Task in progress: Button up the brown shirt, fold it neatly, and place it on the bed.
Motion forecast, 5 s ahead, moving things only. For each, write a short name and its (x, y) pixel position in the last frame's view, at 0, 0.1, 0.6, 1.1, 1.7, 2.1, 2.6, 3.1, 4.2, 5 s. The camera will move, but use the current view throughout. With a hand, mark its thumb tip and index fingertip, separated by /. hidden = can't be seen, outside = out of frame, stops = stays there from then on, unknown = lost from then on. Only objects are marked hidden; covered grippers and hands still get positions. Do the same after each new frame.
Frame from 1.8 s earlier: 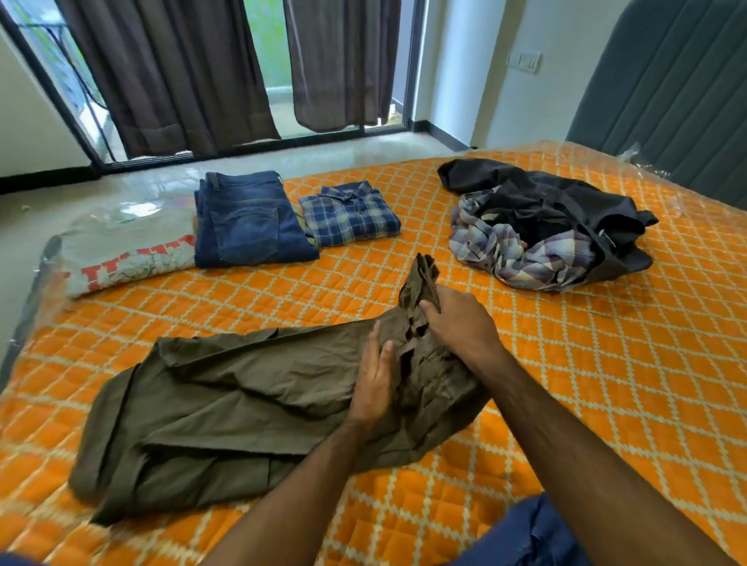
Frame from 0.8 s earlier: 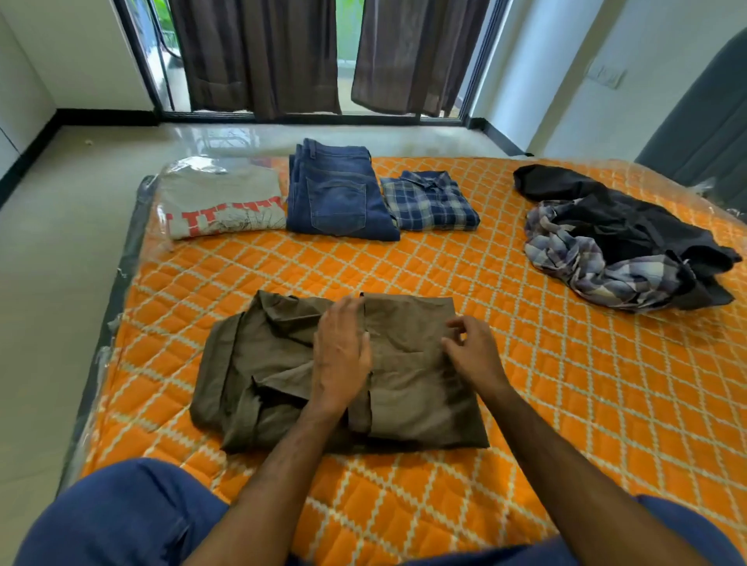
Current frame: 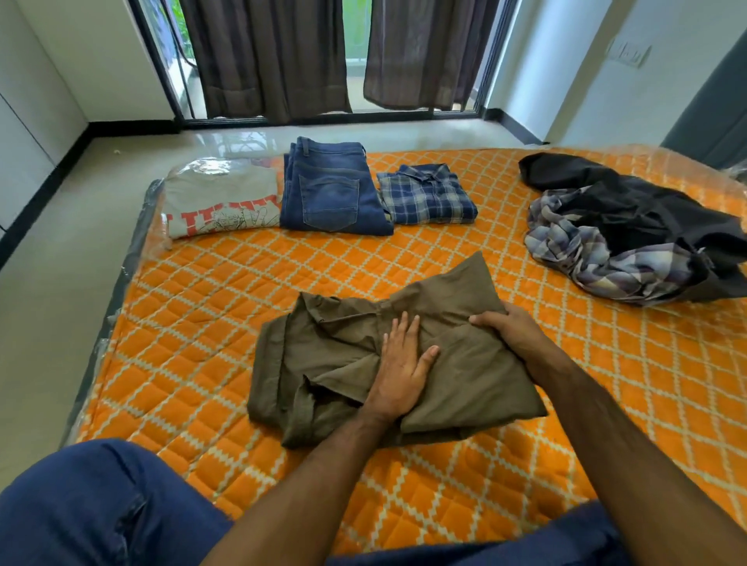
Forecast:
brown collared shirt: (391, 362) (418, 362) (378, 366) (358, 372) (367, 383) (376, 385) (384, 356) (434, 236) (413, 344) (418, 342)
left hand: (435, 344)/(415, 316) (452, 340)/(436, 319) (320, 301)/(362, 312) (313, 344)/(298, 316) (362, 336)/(382, 301) (423, 342)/(425, 343) (386, 288)/(401, 276) (383, 260)/(390, 256) (381, 338)/(336, 303) (419, 307)/(431, 280)
right hand: (472, 323)/(468, 312) (491, 316)/(486, 309) (332, 314)/(357, 302) (342, 378)/(379, 335) (463, 375)/(459, 360) (414, 414)/(430, 415) (442, 359)/(454, 354) (495, 286)/(488, 265) (477, 335)/(492, 326) (462, 349)/(476, 361)

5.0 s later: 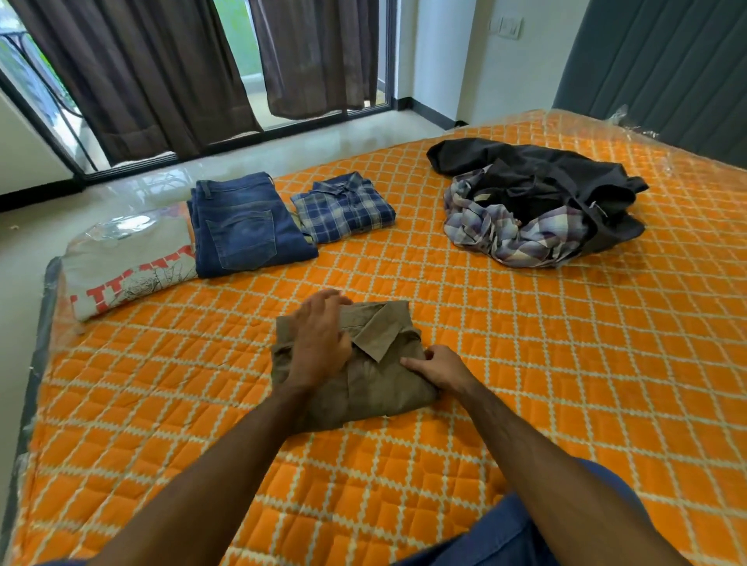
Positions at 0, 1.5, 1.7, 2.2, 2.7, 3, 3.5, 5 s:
brown collared shirt: (354, 364) (347, 364) (352, 366) (345, 366) (343, 368) (351, 363) (358, 370) (339, 198)
left hand: (344, 333)/(349, 303) (271, 346)/(264, 336) (283, 352)/(279, 355) (281, 365)/(275, 379) (284, 343)/(289, 367) (276, 331)/(293, 355) (304, 350)/(306, 357) (333, 185)/(314, 176)
right hand: (398, 358)/(415, 364) (390, 333)/(396, 314) (343, 339)/(335, 320) (267, 357)/(281, 345) (330, 305)/(332, 300) (386, 329)/(401, 350) (388, 350)/(398, 361) (350, 168)/(359, 167)

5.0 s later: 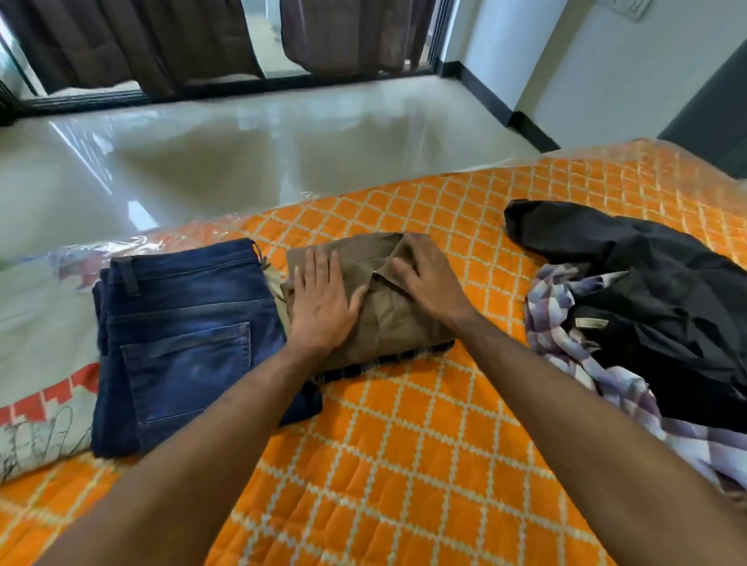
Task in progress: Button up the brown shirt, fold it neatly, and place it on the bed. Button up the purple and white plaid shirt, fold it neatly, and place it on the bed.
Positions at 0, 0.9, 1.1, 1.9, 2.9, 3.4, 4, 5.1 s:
brown collared shirt: (368, 298) (369, 301) (377, 302) (372, 321) stops
purple and white plaid shirt: (601, 379) (601, 379) (601, 379) (612, 421) outside outside outside outside
black garment with red print: (671, 379) (671, 379) (671, 379) (671, 379) outside outside outside outside
left hand: (361, 284)/(330, 252) (355, 304)/(331, 275) (386, 311)/(380, 279) (577, 417)/(564, 384) unknown
right hand: (395, 259)/(406, 241) (388, 311)/(400, 279) (518, 337)/(519, 305) (638, 458)/(628, 439) outside outside outside outside

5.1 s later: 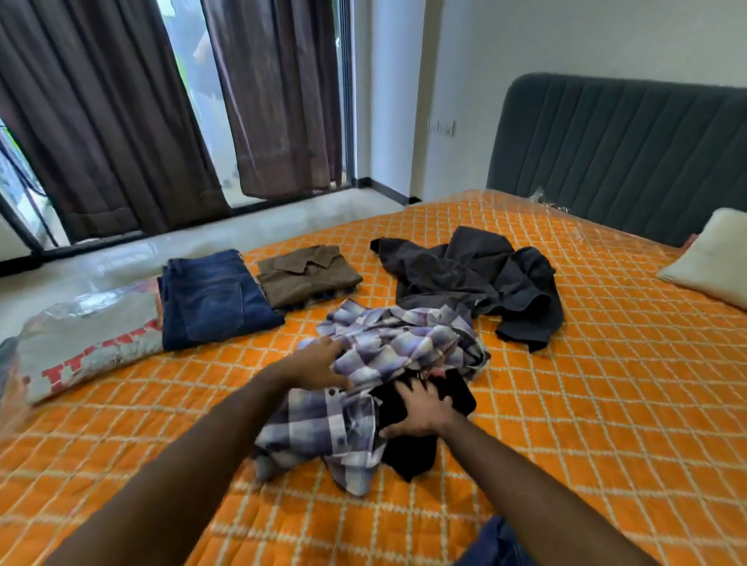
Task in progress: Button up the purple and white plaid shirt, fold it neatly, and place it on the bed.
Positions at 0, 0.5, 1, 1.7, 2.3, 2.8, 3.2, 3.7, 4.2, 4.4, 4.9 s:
purple and white plaid shirt: (356, 373) (365, 366) (367, 374) (377, 379) (363, 383) (366, 383) (337, 360) (297, 303) (255, 282) (260, 295) (258, 308)
black garment with red print: (420, 426) (417, 413) (504, 310) (539, 338) stops
left hand: (348, 385)/(349, 350) (349, 383)/(364, 355) (370, 393)/(363, 370) (393, 375)/(389, 384) (340, 383)/(322, 356) (321, 377)/(311, 361) (186, 282)/(191, 259) (55, 148)/(23, 126) outside/(4, 96) (30, 134)/(31, 108) (25, 131)/(15, 126)
right hand: (382, 433)/(395, 382) (418, 411)/(411, 398) (529, 272)/(529, 258) (452, 360)/(447, 347) (382, 325)/(393, 310) (399, 313)/(386, 314) (388, 283)/(381, 277) (381, 166)/(370, 155) (393, 103)/(364, 87) (388, 142)/(344, 120) (364, 120)/(365, 116)

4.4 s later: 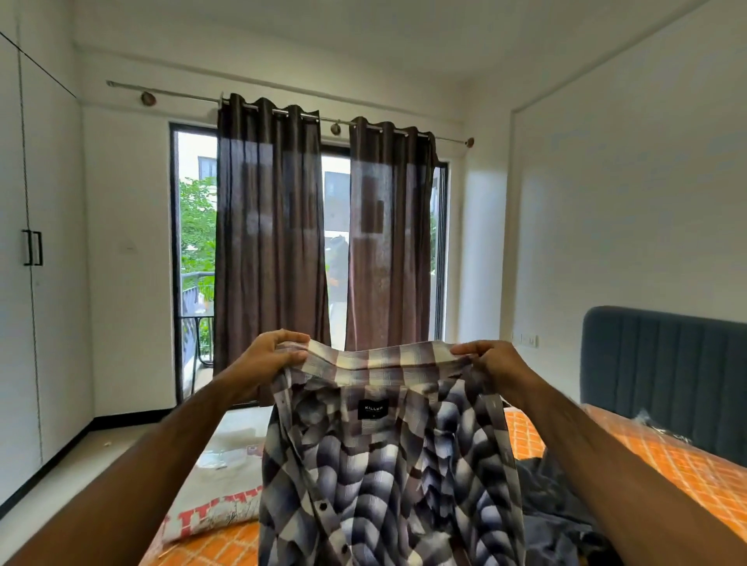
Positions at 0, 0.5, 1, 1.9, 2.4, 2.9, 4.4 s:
purple and white plaid shirt: (391, 467) (385, 478) (386, 523) (387, 516) (390, 492) (412, 351) (445, 391)
left hand: (305, 357)/(308, 345) (296, 352)/(292, 350) (302, 408)/(319, 402) (311, 415)/(325, 415) (340, 367)/(345, 368) (369, 199)/(355, 210) (418, 330)/(401, 315)
right hand: (481, 373)/(454, 359) (465, 358)/(466, 357) (464, 415)/(429, 405) (451, 423)/(425, 419) (450, 402)/(440, 404) (440, 223)/(438, 219) (444, 243)/(447, 237)

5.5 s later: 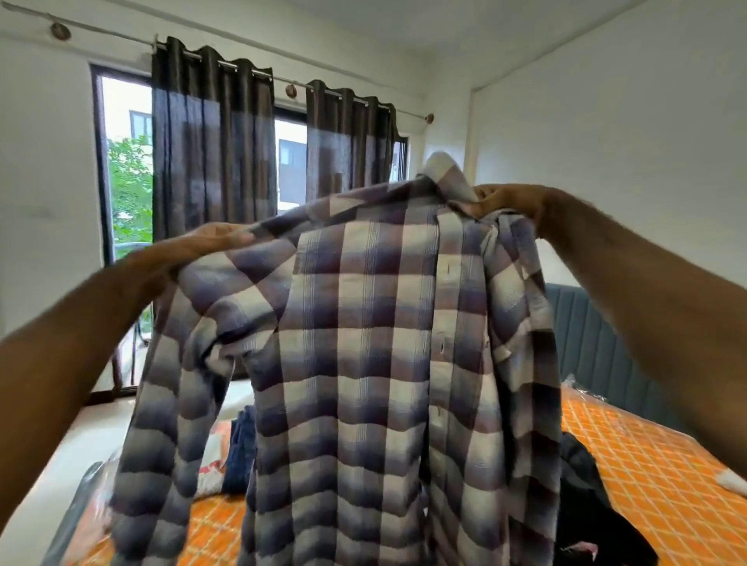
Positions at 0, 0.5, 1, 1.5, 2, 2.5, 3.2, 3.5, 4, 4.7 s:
purple and white plaid shirt: (368, 373) (342, 494) (327, 559) outside outside outside (344, 565) (344, 565) (353, 562) outside
right hand: (468, 220)/(462, 230) (395, 368)/(392, 361) (371, 423)/(374, 406) (384, 514)/(395, 496) (419, 500)/(419, 480) outside outside outside outside outside

